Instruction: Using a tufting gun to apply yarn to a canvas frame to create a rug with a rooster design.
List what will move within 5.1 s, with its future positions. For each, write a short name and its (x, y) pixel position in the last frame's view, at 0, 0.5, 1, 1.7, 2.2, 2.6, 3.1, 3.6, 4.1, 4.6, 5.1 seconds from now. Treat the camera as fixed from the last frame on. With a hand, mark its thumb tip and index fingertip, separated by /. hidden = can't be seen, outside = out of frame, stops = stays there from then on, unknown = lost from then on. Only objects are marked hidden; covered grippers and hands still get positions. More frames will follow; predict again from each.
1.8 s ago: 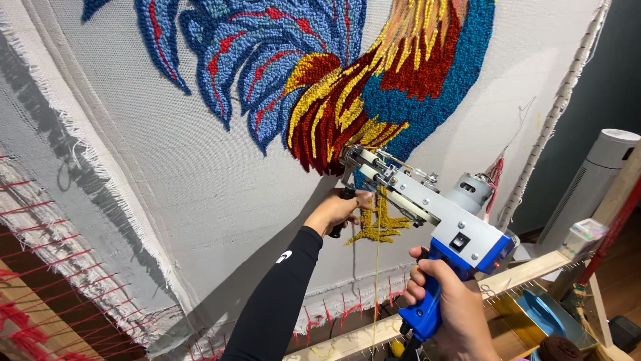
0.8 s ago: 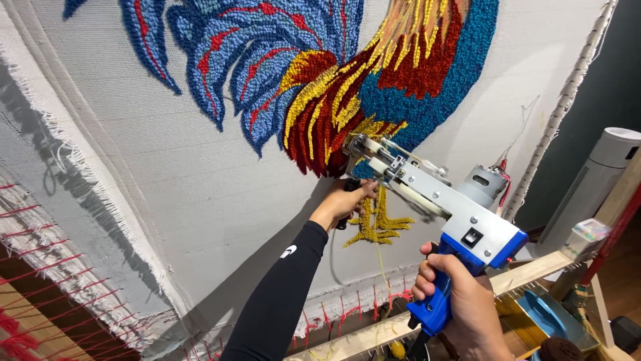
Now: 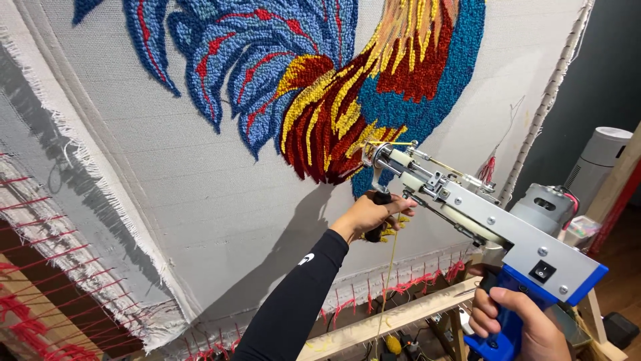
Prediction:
blue and silver tufting gun: (496, 225) (506, 232) (499, 235) (477, 231) (468, 224) (428, 211) (427, 208) (431, 207) (433, 204) (441, 199) (477, 204)
left hand: (407, 201)/(413, 207) (362, 170)/(352, 159) (377, 203)/(372, 193) (398, 212)/(401, 219) (391, 206)/(392, 212) (367, 198)/(365, 200) (359, 190)/(355, 194) (359, 188)/(352, 192) (361, 185)/(355, 189) (366, 180)/(360, 184) (394, 188)/(394, 177)
right hand: (496, 291)/(469, 274) (505, 303)/(481, 280) (500, 308)/(476, 285) (483, 295)/(459, 275) (469, 285)/(448, 266) (412, 262)/(401, 248) (407, 258)/(399, 249) (411, 257)/(402, 248) (414, 254)/(406, 247) (422, 249)/(413, 243) (470, 264)/(447, 248)

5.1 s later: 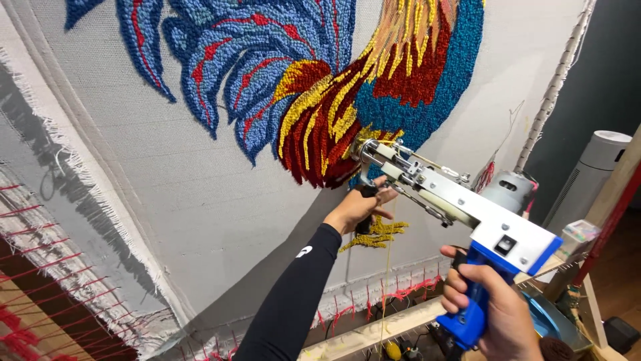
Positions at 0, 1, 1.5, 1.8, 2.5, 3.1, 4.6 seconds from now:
blue and silver tufting gun: (471, 208) (476, 232) (457, 220) (432, 207) (437, 202) (444, 194) (479, 231)
left hand: (390, 193)/(389, 182) (396, 216)/(403, 221) (384, 205)/(387, 210) (368, 193)/(369, 196) (367, 185)/(369, 189) (373, 176)/(373, 181) (400, 216)/(405, 221)
right hand: (465, 267)/(443, 251) (484, 295)/(459, 276) (455, 278)/(437, 262) (420, 256)/(407, 244) (425, 250)/(413, 244) (431, 244)/(421, 238) (485, 293)/(459, 276)

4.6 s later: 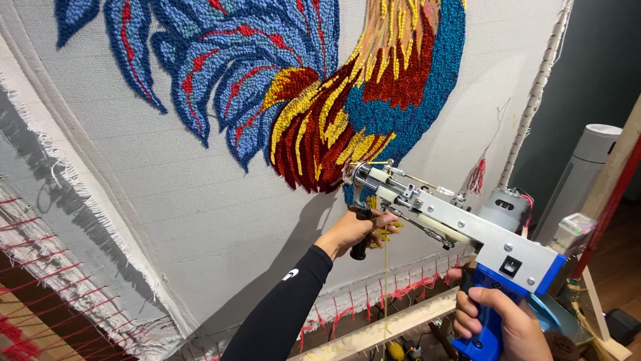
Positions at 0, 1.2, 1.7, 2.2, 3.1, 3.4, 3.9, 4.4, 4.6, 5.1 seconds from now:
blue and silver tufting gun: (469, 229) (420, 210) (425, 206) (430, 204) (441, 199) (469, 212) (509, 227) (504, 235) (503, 237) (497, 243)
left hand: (391, 216)/(398, 220) (356, 198)/(357, 202) (353, 193)/(352, 196) (356, 190)/(355, 196) (365, 186)/(365, 188) (387, 196)/(387, 183) (419, 198)/(419, 196) (348, 168)/(344, 160) stops
right hand: (476, 290)/(451, 274) (408, 261)/(397, 247) (409, 255)/(401, 249) (415, 251)/(406, 246) (428, 250)/(414, 240) (469, 269)/(448, 255) (511, 298)/(484, 271) (504, 304)/(487, 272) (502, 305)/(478, 272) (496, 310)/(474, 281)

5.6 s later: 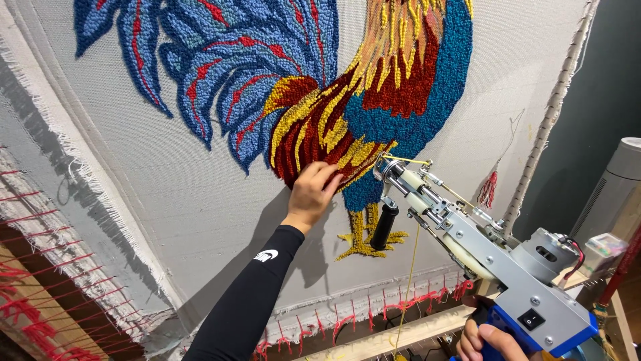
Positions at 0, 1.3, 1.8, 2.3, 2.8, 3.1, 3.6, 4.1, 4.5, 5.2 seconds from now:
blue and silver tufting gun: (492, 259) (493, 254) (499, 263) (489, 259) (482, 252) (474, 244) (477, 242) (467, 233) (438, 230) (427, 209)
left hand: (340, 177)/(335, 167) (342, 179)/(338, 175) (335, 173)/(335, 167) (345, 189)/(341, 183) (399, 222)/(403, 221) (395, 219)/(400, 224) (394, 223)/(399, 227) (391, 221)/(395, 224) (378, 205)/(372, 209) (364, 197)/(361, 205)
right hand: (487, 329)/(470, 299) (491, 327)/(468, 297) (499, 338)/(479, 321) (491, 332)/(468, 300) (482, 323)/(468, 291) (475, 306)/(455, 285) (478, 306)/(459, 285) (469, 295)/(449, 276) (428, 291)/(429, 270) (408, 259)/(399, 246)

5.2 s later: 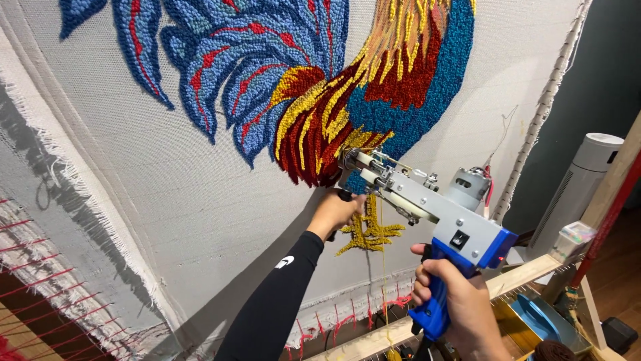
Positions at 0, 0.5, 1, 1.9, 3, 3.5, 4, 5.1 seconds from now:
blue and silver tufting gun: (437, 209) (439, 211) (442, 205) (443, 204) (458, 193) (458, 194) (489, 204) (515, 241)
left hand: (365, 198)/(362, 205) (358, 191)/(345, 198) (355, 191)/(350, 201) (361, 186)/(354, 197) (367, 179)/(361, 190) (371, 175)/(356, 186) (410, 188)/(406, 182) (426, 218)/(428, 222)
right hand: (428, 263)/(414, 250) (424, 264)/(414, 254) (426, 259)/(414, 251) (429, 257)/(416, 248) (444, 250)/(430, 242) (443, 250)/(432, 241) (492, 264)/(471, 249) (522, 308)/(496, 286)

